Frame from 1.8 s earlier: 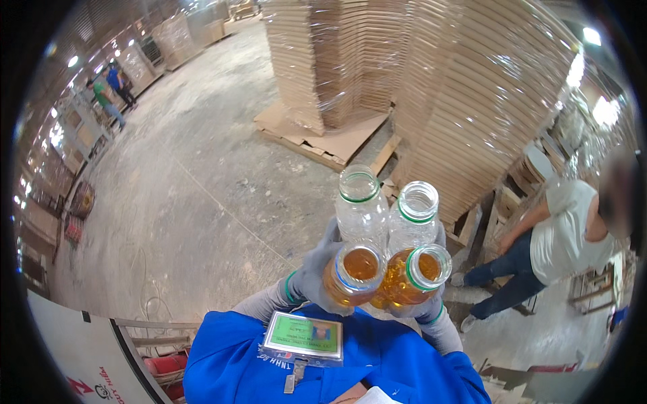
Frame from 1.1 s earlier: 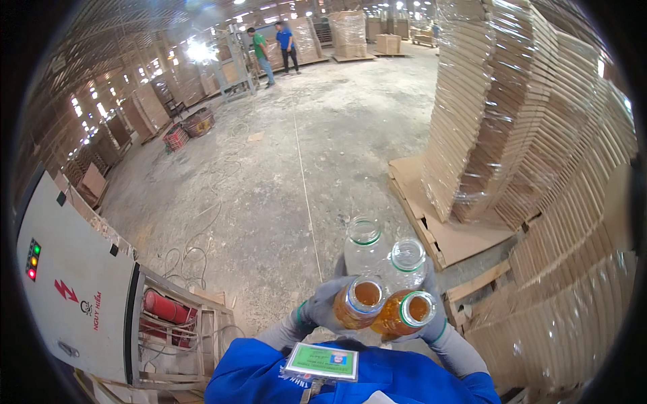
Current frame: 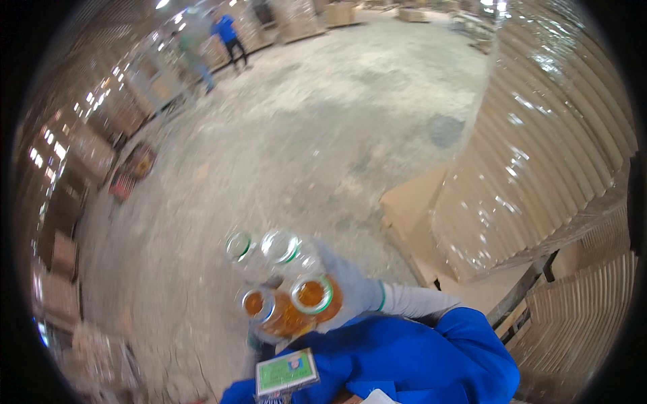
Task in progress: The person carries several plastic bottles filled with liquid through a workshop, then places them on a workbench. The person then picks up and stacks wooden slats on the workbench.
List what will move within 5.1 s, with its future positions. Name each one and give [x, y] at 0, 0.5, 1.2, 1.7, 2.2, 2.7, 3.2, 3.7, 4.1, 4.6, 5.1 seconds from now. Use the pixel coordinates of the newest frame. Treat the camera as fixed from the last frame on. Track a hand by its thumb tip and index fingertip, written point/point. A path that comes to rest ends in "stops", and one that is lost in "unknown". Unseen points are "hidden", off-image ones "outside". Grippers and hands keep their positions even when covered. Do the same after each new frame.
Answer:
bunch of four plastic bottles: [283, 287] [283, 108] [352, 38] [389, 25] [437, 25] [456, 26] [489, 35] [510, 39] [530, 49] [547, 58] [566, 72]
left hand: [293, 331]/[276, 294] [290, 140]/[283, 124] [350, 52]/[352, 46] [384, 34]/[386, 30] [430, 29]/[435, 27] [450, 31]/[453, 29] [483, 35]/[487, 36] [506, 40]/[508, 39] [527, 49]/[529, 49] [543, 58]/[545, 59] [563, 71]/[565, 72]
right hand: [321, 330]/[308, 248] [302, 119]/[308, 82] [356, 42]/[368, 31] [389, 29]/[401, 21] [432, 27]/[440, 22] [456, 28]/[463, 23] [486, 34]/[490, 33] [509, 40]/[513, 41] [528, 49]/[535, 50] [546, 58]/[551, 59] [564, 70]/[569, 73]

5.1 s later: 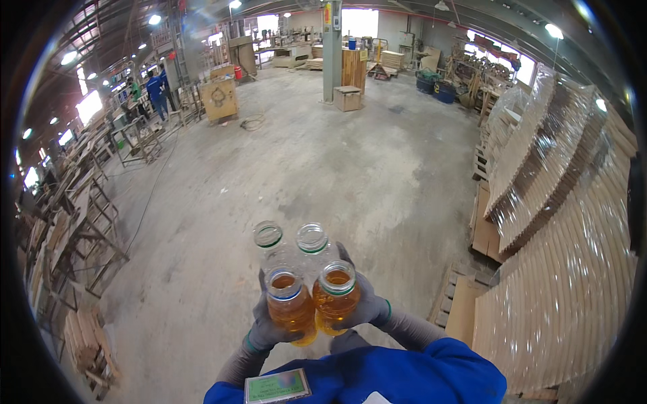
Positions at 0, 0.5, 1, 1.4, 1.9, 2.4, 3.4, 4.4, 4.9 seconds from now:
bunch of four plastic bottles: [306, 283] [299, 125] [299, 79] [302, 65] [295, 58] [295, 52] [276, 51] [253, 50] [240, 52]
left hand: [307, 332]/[289, 284] [295, 140]/[293, 125] [297, 85]/[300, 80] [301, 70]/[302, 66] [295, 61]/[295, 59] [295, 56]/[294, 53] [274, 50]/[273, 49] [252, 50]/[251, 49] [240, 52]/[238, 51]
right hand: [330, 326]/[324, 252] [304, 140]/[302, 127] unknown

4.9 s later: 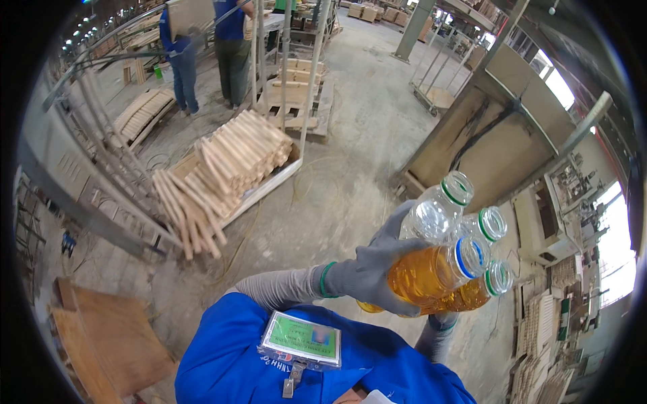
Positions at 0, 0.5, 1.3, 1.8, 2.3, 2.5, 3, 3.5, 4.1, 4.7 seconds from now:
bunch of four plastic bottles: [445, 255] [441, 96] [414, 37] [400, 23] [391, 15] [391, 14] [385, 10] stops
left hand: [411, 309]/[438, 241] [432, 101]/[439, 81] [407, 43]/[409, 35] [398, 26]/[396, 24] [388, 17]/[387, 14] [389, 16]/[390, 13] [386, 12]/[384, 8] [385, 7]/[387, 7] stops
right hand: [442, 293]/[458, 260] [441, 132]/[450, 119] [415, 42]/[422, 42] [401, 28]/[406, 24] [392, 18]/[391, 18] [392, 18]/[393, 16] [388, 14]/[387, 12] [389, 13]/[390, 13] [388, 10]/[390, 9] [386, 6]/[387, 6]

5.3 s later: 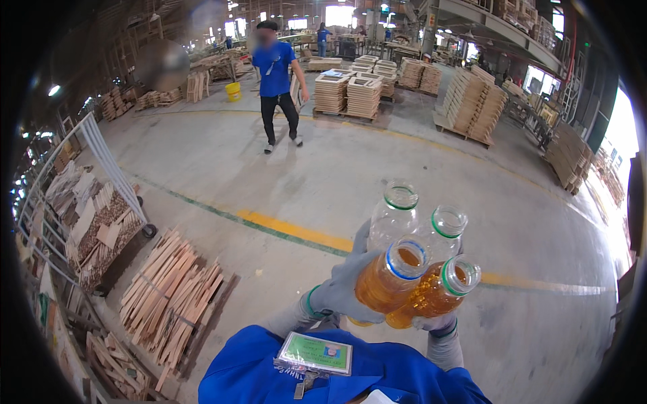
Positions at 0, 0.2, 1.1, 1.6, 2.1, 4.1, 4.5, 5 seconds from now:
bunch of four plastic bottles: [416, 260] [450, 184] [503, 118] [521, 118] [528, 114] [532, 102] [522, 94] [513, 88]
left hand: [383, 322]/[396, 253] [432, 211]/[443, 177] [499, 121]/[500, 112] [515, 120]/[519, 115] [526, 115]/[527, 110] [531, 104]/[531, 103] [522, 95]/[521, 93] [513, 88]/[513, 87]
right hand: [407, 326]/[424, 269] [449, 233]/[457, 201] [503, 138]/[505, 129] [519, 125]/[525, 122] [528, 121]/[530, 119] [533, 105]/[534, 104] [524, 98]/[523, 97] [515, 92]/[514, 91]

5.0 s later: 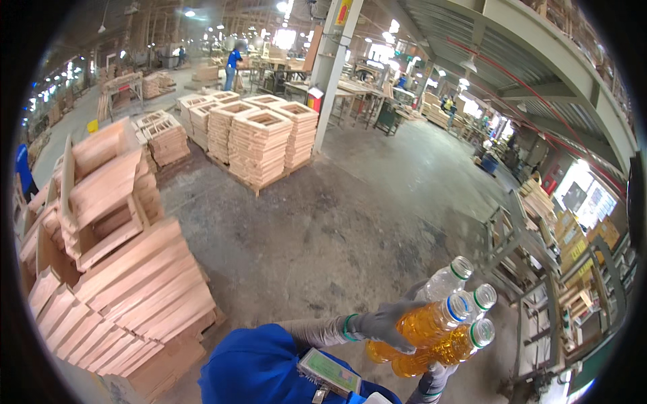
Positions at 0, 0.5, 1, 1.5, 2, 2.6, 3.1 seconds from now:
bunch of four plastic bottles: [439, 320] [428, 177] [440, 150] [430, 127] [437, 122] [438, 114] [450, 118]
left hand: [411, 351]/[443, 312] [421, 188]/[426, 173] [436, 149]/[440, 144] [429, 131]/[430, 124] [434, 121]/[436, 120] [437, 115]/[437, 113] [447, 116]/[450, 116]
right hand: [427, 369]/[455, 331] [431, 203]/[438, 186] [443, 166]/[450, 163] [435, 137]/[436, 133] [438, 128]/[442, 128] [439, 119]/[440, 118] [450, 120]/[453, 121]

